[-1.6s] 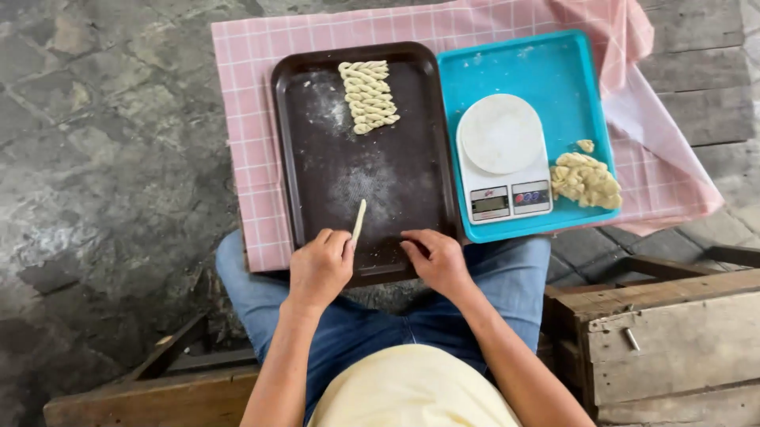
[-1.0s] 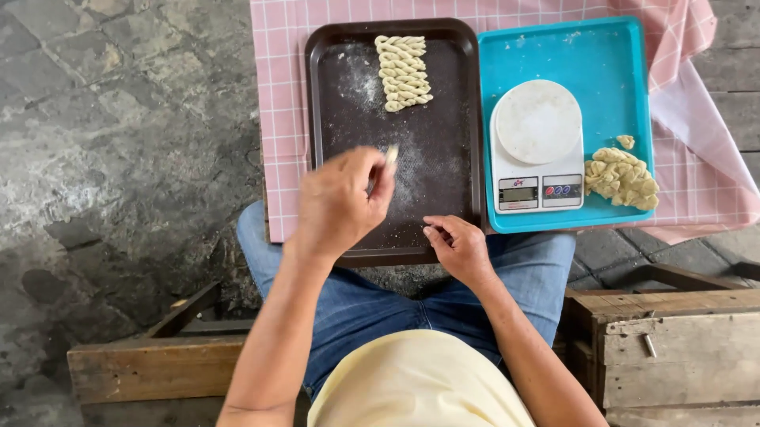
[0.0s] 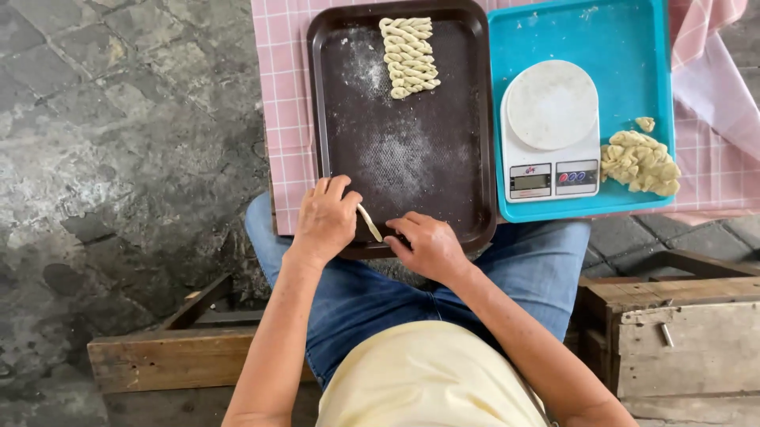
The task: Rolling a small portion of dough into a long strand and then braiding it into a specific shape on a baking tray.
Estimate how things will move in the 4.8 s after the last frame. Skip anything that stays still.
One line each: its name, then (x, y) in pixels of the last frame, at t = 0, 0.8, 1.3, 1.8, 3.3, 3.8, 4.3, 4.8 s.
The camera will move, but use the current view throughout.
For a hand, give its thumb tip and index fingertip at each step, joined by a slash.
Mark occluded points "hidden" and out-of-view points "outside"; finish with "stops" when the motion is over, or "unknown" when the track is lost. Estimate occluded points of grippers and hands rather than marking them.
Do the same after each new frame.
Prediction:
thin pale dough strand: (367, 221) (405, 171) (413, 199) (407, 191) (402, 197) (402, 194) (413, 193) (414, 192)
left hand: (348, 204)/(355, 204) (381, 213)/(376, 208) (402, 194)/(416, 192) (384, 198)/(390, 186) (390, 208)/(385, 184) (393, 196)/(390, 192) (404, 191)/(406, 184) (401, 202)/(404, 193)
right hand: (391, 233)/(390, 224) (419, 200)/(415, 199) (421, 219)/(425, 213) (426, 202)/(426, 194) (419, 208)/(419, 189) (413, 195)/(412, 192) (429, 186)/(426, 180) (430, 217)/(420, 189)

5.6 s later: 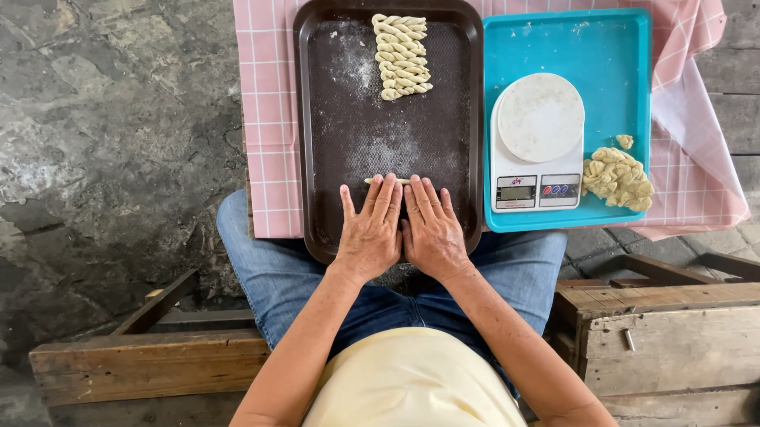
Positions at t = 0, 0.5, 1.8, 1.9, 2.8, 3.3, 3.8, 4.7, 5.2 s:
thin pale dough strand: (399, 180) (399, 178) (403, 166) (403, 165) (393, 186) (392, 179) (394, 176) (392, 165) (392, 165)
left hand: (397, 227)/(399, 185) (397, 220)/(400, 178) (399, 198)/(396, 154) (398, 194)/(395, 151) (378, 217)/(383, 187) (384, 225)/(383, 182) (385, 220)/(383, 175) (387, 200)/(382, 155) (390, 203)/(390, 163)
right hand: (403, 224)/(406, 187) (402, 216)/(409, 178) (408, 196)/(414, 152) (408, 192)/(414, 148) (399, 220)/(400, 192) (392, 221)/(398, 183) (393, 215)/(399, 177) (393, 196)/(403, 156) (395, 201)/(398, 163)

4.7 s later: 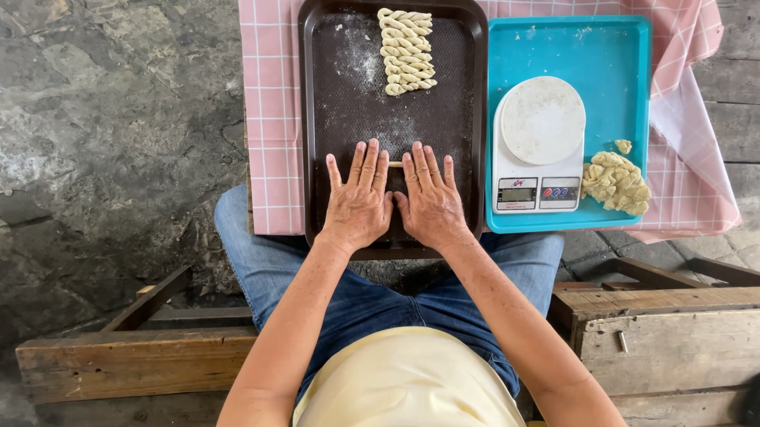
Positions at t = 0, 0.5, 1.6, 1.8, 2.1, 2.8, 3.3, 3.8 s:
thin pale dough strand: (395, 164) (396, 163) (397, 149) (398, 145) (400, 148) (396, 185) (399, 177) (402, 175)
left hand: (389, 198)/(385, 153) (392, 202)/(393, 161) (388, 187)/(395, 143) (390, 177)/(395, 133) (380, 153)/(386, 144) (384, 223)/(394, 183) (387, 207)/(392, 168) (390, 205)/(396, 167)
right hand: (395, 194)/(406, 155) (397, 200)/(402, 161) (397, 183)/(403, 144) (398, 173)/(405, 136) (409, 156)/(411, 146) (398, 215)/(400, 182) (396, 208)/(409, 169) (399, 208)/(413, 168)

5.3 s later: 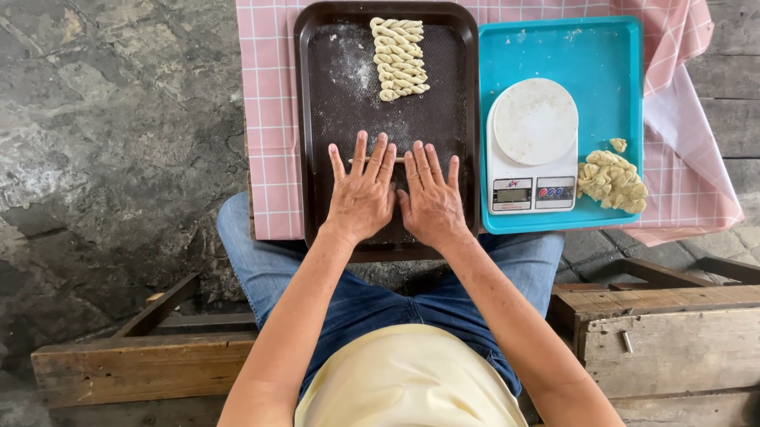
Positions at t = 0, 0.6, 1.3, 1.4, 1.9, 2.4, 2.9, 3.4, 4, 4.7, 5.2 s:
thin pale dough strand: (398, 159) (392, 152) (393, 143) (390, 151) (392, 189) (389, 186) (390, 181) (391, 174) (390, 168) (391, 161) (391, 152)
left hand: (391, 190)/(393, 149) (390, 185)/(388, 144) (384, 164)/(383, 130) (374, 161)/(375, 142) (380, 229)/(385, 194) (385, 232)/(384, 189) (387, 222)/(383, 179) (388, 212)/(382, 168) (388, 197)/(381, 155) (387, 181)/(382, 139) (390, 158)/(382, 119)
right hand: (398, 193)/(406, 155) (397, 191)/(398, 149) (398, 165)/(403, 134) (403, 162)/(406, 145) (396, 222)/(398, 195) (392, 228)/(394, 190) (392, 219)/(396, 180) (393, 208)/(399, 170) (393, 198)/(400, 157) (392, 187)/(401, 146) (393, 168)/(402, 125)

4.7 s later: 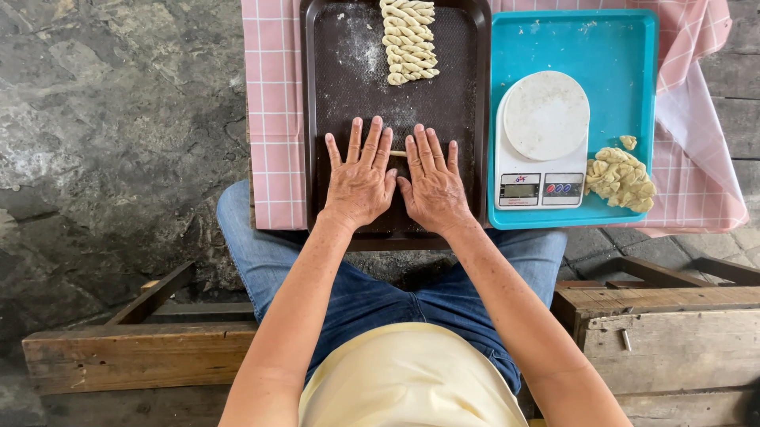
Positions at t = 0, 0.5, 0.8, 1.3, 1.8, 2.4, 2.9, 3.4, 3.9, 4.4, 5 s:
thin pale dough strand: (398, 153) (398, 143) (398, 138) (396, 154) (391, 185) (391, 194) (393, 183) (395, 169) (397, 163) (394, 190) (392, 187)
left hand: (393, 173)/(389, 130) (396, 149)/(390, 109) (399, 138)/(390, 97) (395, 173)/(392, 132) (387, 232)/(379, 192) (387, 246)/(391, 209) (387, 226)/(389, 185) (389, 199)/(388, 155) (389, 183)/(389, 138) (380, 214)/(381, 175) (383, 236)/(395, 199)
right hand: (398, 180)/(408, 137) (399, 160)/(410, 116) (398, 151)/(410, 107) (393, 185)/(403, 138) (393, 240)/(399, 198) (393, 244)/(394, 207) (395, 224)/(400, 185) (397, 196)/(408, 156) (395, 186)/(411, 143) (397, 226)/(409, 183) (395, 235)/(396, 199)

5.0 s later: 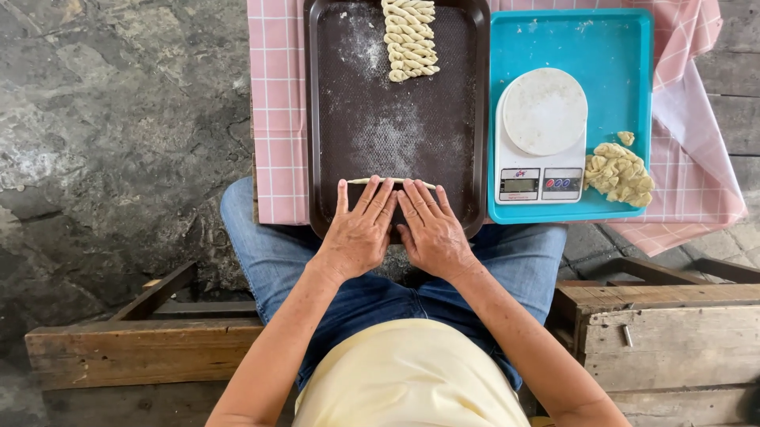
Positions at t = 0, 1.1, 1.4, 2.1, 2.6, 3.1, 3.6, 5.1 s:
thin pale dough strand: (394, 180) (400, 162) (398, 158) (400, 141) (397, 130) (398, 130) (411, 123) (393, 170)
left hand: (386, 229)/(397, 192) (390, 187)/(392, 142) (392, 211)/(400, 169) (395, 175)/(399, 131) (375, 151)/(371, 108) (381, 177)/(385, 132) (392, 159)/(403, 117) (393, 227)/(405, 189)
right hand: (398, 229)/(399, 193) (404, 185)/(417, 145) (406, 206)/(402, 172) (404, 168)/(413, 131) (413, 162)/(424, 121) (388, 175)/(390, 133) (406, 164)/(413, 120) (400, 227)/(403, 190)

